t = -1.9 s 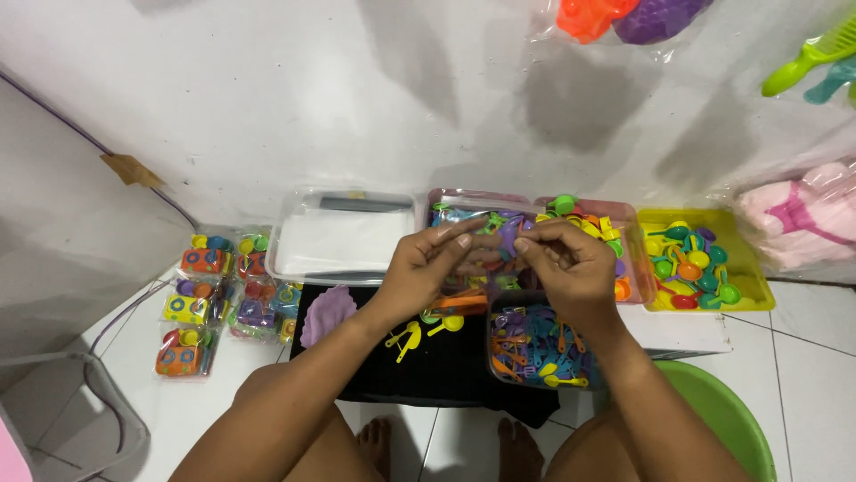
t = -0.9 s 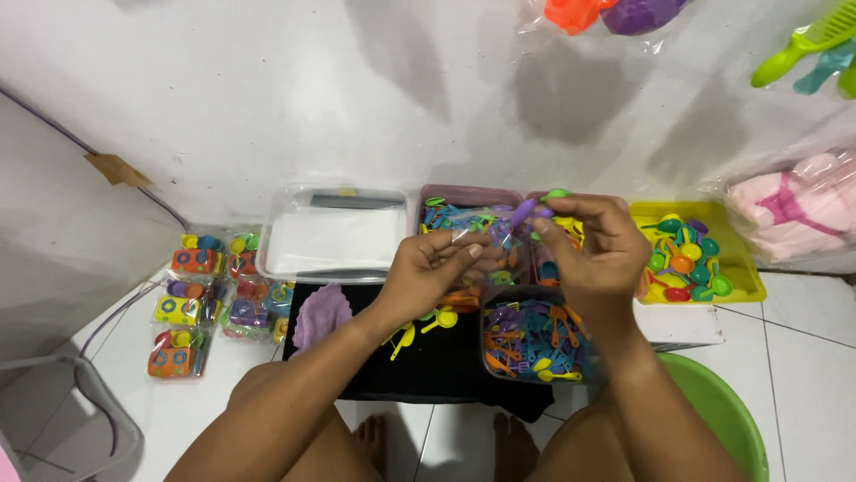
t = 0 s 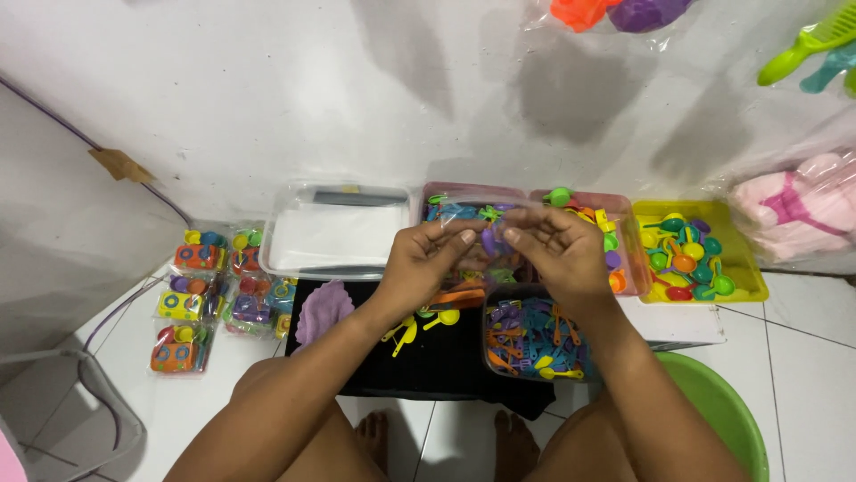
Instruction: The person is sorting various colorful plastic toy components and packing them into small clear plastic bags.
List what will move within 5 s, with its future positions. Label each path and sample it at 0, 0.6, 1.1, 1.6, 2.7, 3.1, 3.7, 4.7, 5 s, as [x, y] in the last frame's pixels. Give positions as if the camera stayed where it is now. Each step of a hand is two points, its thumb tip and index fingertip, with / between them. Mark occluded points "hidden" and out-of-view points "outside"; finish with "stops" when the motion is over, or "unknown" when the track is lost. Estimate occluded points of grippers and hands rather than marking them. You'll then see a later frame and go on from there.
clear plastic bag: [475, 252] [488, 249] [498, 242] [493, 244] [428, 167] [424, 168] [419, 191] [421, 198] [420, 205]
orange toy stove: [459, 295] [473, 290] [494, 284] [493, 293] [472, 262] [468, 262] [460, 268] stops
purple toy vegetable pair: [494, 241] [506, 249] [518, 235] [513, 230] [471, 220] [468, 227] [454, 228] [458, 236] [459, 235]
left hand: [469, 237]/[483, 221] [482, 275]/[495, 255] [475, 274]/[495, 257] [483, 285]/[500, 261] [455, 225]/[462, 223] [459, 225]/[458, 208] [468, 238]/[456, 216] [461, 227]/[457, 222] [465, 227]/[461, 227]
right hand: [506, 233]/[516, 209] [524, 221]/[525, 212] [533, 215]/[532, 208] [533, 214]/[521, 218] [499, 264]/[496, 241] [493, 265]/[489, 249] [483, 273]/[483, 262] [481, 263]/[478, 245] [484, 260]/[478, 245]

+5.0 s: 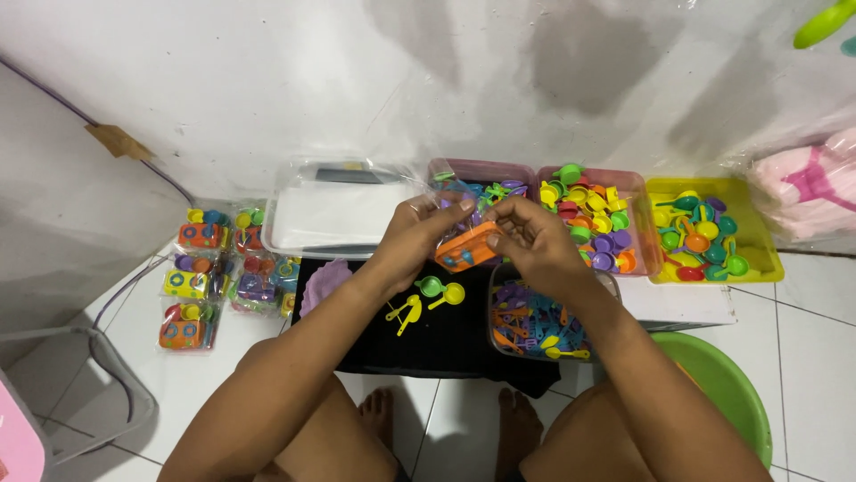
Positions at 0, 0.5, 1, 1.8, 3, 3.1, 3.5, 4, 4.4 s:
clear plastic bag: [425, 181] [426, 175] [431, 174] [429, 150] [455, 176] [457, 175] [458, 171] [451, 163] [465, 161]
orange toy stove: [468, 248] [472, 247] [473, 241] [472, 238] [477, 242] [476, 243] [476, 241] [473, 233] [476, 232]
purple toy vegetable pair: [465, 213] [466, 216] [473, 208] [475, 210] [482, 230] [481, 228] [483, 230] [483, 222] [481, 221]
left hand: [472, 204]/[468, 204] [464, 197]/[463, 206] [467, 192]/[468, 200] [465, 199]/[465, 188] [473, 211]/[469, 209] [477, 216]/[469, 208] [476, 226]/[465, 209] [468, 217]/[469, 208] [463, 210]/[464, 203]
right hand: [492, 239]/[486, 223] [492, 234]/[488, 213] [494, 230]/[494, 209] [492, 225]/[495, 209] [473, 241]/[479, 207] [476, 239]/[479, 207] [474, 250]/[477, 202] [479, 243]/[484, 194] [483, 241]/[486, 196]

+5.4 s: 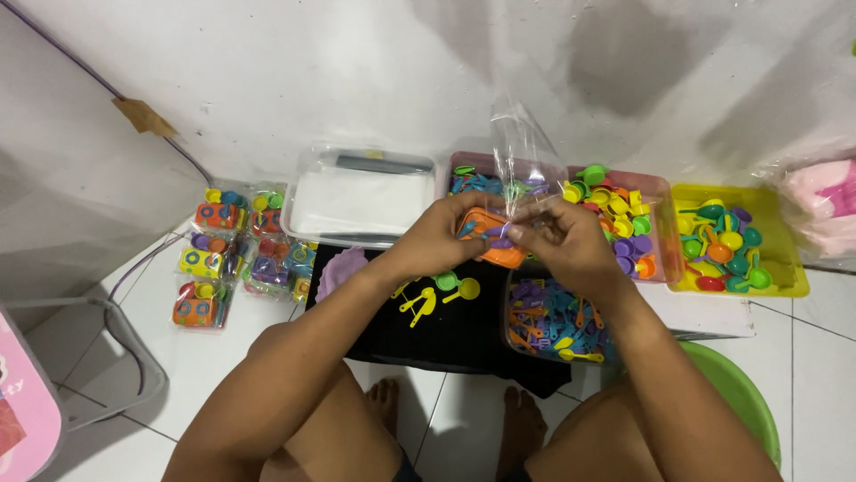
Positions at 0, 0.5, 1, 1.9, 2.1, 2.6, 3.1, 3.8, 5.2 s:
clear plastic bag: [519, 181] [518, 176] [520, 187] [507, 204] [495, 214] [498, 183] [437, 157] [448, 150] [507, 223]
orange toy stove: [491, 240] [493, 243] [493, 245] [491, 245] [474, 253] [451, 231] [427, 209] [430, 212] [468, 273]
purple toy vegetable pair: [499, 237] [503, 244] [498, 246] [483, 247] [470, 257] hidden hidden hidden hidden
yellow toy utensil set: [416, 301] [416, 301] [416, 301] [416, 301] [416, 301] [416, 301] [416, 301] [416, 288] [591, 160]
left hand: [481, 245]/[500, 208] [488, 241]/[501, 214] [493, 238]/[502, 212] [484, 198]/[495, 189] [474, 193]/[478, 177] [490, 229]/[487, 157] [417, 148]/[425, 133] [423, 148]/[439, 142] [500, 214]/[507, 215]
right hand: [518, 230]/[517, 223] [517, 236]/[521, 230] [513, 238]/[516, 230] [534, 206]/[523, 197] [540, 203]/[533, 192] [470, 217]/[480, 178] [441, 297]/[435, 286] [407, 309]/[414, 309] [625, 172]/[624, 150]

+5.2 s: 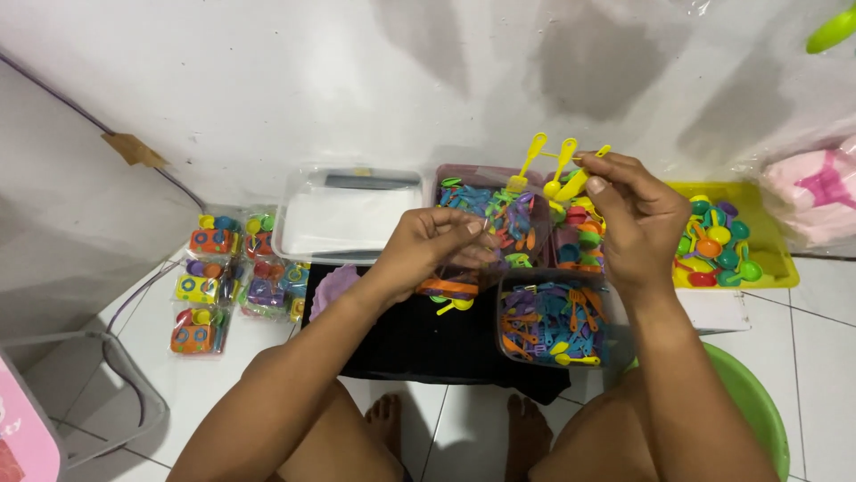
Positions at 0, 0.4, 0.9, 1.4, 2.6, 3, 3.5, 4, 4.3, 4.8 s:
clear plastic bag: [484, 234] [488, 239] [487, 236] [489, 229] [499, 221] [495, 227] [501, 214] [505, 197] [499, 188] [507, 190]
orange toy stove: [449, 287] [454, 288] [454, 286] [454, 284] [477, 274] [474, 281] [485, 266] [493, 278] stops
yellow toy utensil set: [558, 169] [536, 184] [533, 181] [517, 191] [509, 207] [506, 231] [516, 216] [511, 220] [506, 206] [510, 214]
left hand: [476, 226]/[484, 226] [481, 231]/[489, 231] [480, 229]/[488, 228] [478, 228]/[487, 224] [489, 263]/[498, 239] [486, 257]/[499, 245] [492, 279]/[504, 251] [502, 289]/[516, 269] [489, 278]/[502, 251] [493, 283]/[504, 255]
right hand: [591, 177]/[588, 157] [571, 191]/[565, 170] [562, 196]/[558, 173] [541, 208]/[543, 181] [538, 200]/[546, 175] [534, 203]/[545, 167] [539, 201]/[545, 181] [523, 222]/[530, 190] [524, 230]/[533, 214] [536, 206]/[534, 195]

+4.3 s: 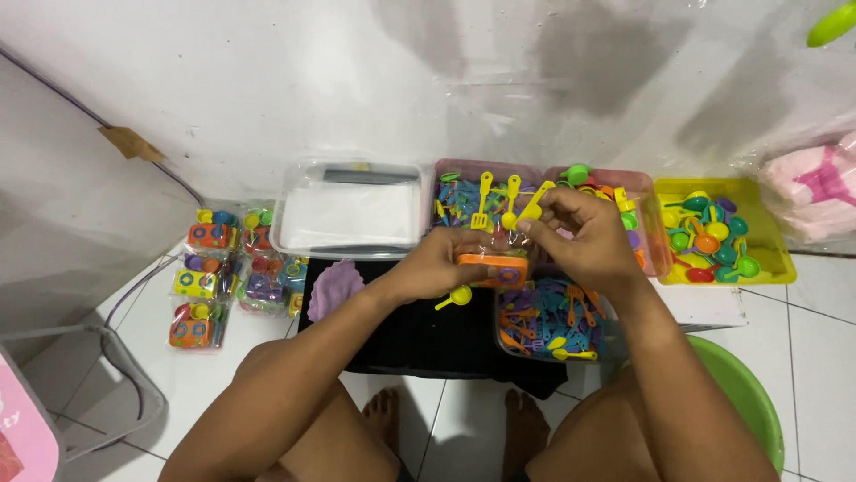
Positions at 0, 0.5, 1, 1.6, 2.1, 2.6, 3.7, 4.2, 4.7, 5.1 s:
clear plastic bag: [503, 185] [511, 186] [515, 183] [511, 193] [511, 182] [513, 175] [500, 190] [489, 206] [483, 220] [488, 207]
orange toy stove: [492, 269] [491, 273] [496, 279] [497, 285] [495, 276] [493, 266] [487, 249] stops
yellow toy utensil set: [511, 202] [516, 210] [516, 211] [512, 248] [504, 237] [502, 229] [488, 219] [484, 219] [481, 217] [489, 214]
left hand: [492, 274]/[505, 248] [496, 279]/[507, 252] [493, 279]/[501, 254] [497, 284]/[505, 261] [494, 273]/[499, 258] [501, 260]/[497, 253] [493, 249]/[490, 253] [493, 247]/[493, 252] [503, 248]/[496, 252] [495, 247]/[497, 243]
right hand: [527, 226]/[537, 211] [540, 202]/[539, 192] [556, 188]/[536, 191] [537, 211]/[543, 182] [521, 243]/[516, 232] [520, 237]/[515, 226] [508, 220]/[506, 208] [510, 217]/[515, 203] [509, 230]/[510, 189] [515, 225]/[513, 190]

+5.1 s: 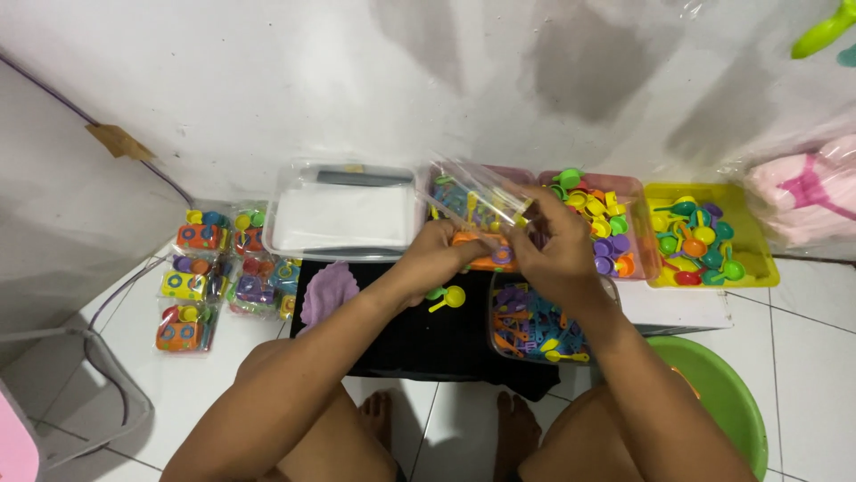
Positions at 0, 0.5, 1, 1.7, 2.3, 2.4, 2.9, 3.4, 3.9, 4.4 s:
clear plastic bag: [481, 208] [473, 213] [487, 209] [495, 215] [493, 212] [490, 217] [501, 225] [504, 230] [480, 233] [444, 211]
orange toy stove: [483, 249] [483, 248] [490, 251] [492, 259] [491, 261] [490, 260] [492, 274] [492, 277] [458, 261] [421, 245]
yellow toy utensil set: [483, 214] [480, 216] [492, 217] [492, 235] [490, 240] [487, 241] [507, 254] [499, 257] hidden hidden
left hand: [488, 247]/[490, 243] [494, 244]/[494, 244] [491, 246]/[499, 245] [497, 254]/[494, 258] [490, 252]/[483, 262] [492, 251]/[487, 263] [482, 239]/[490, 245] [478, 260]/[485, 245] [454, 215]/[463, 199] [412, 190]/[418, 185]
right hand: [508, 226]/[507, 191] [520, 229]/[501, 193] [515, 208]/[514, 197] [502, 234]/[504, 238] [508, 228]/[510, 235] [526, 211]/[524, 211] [554, 187]/[552, 173] [550, 192]/[547, 183] [525, 207]/[521, 204] [507, 205]/[477, 218]

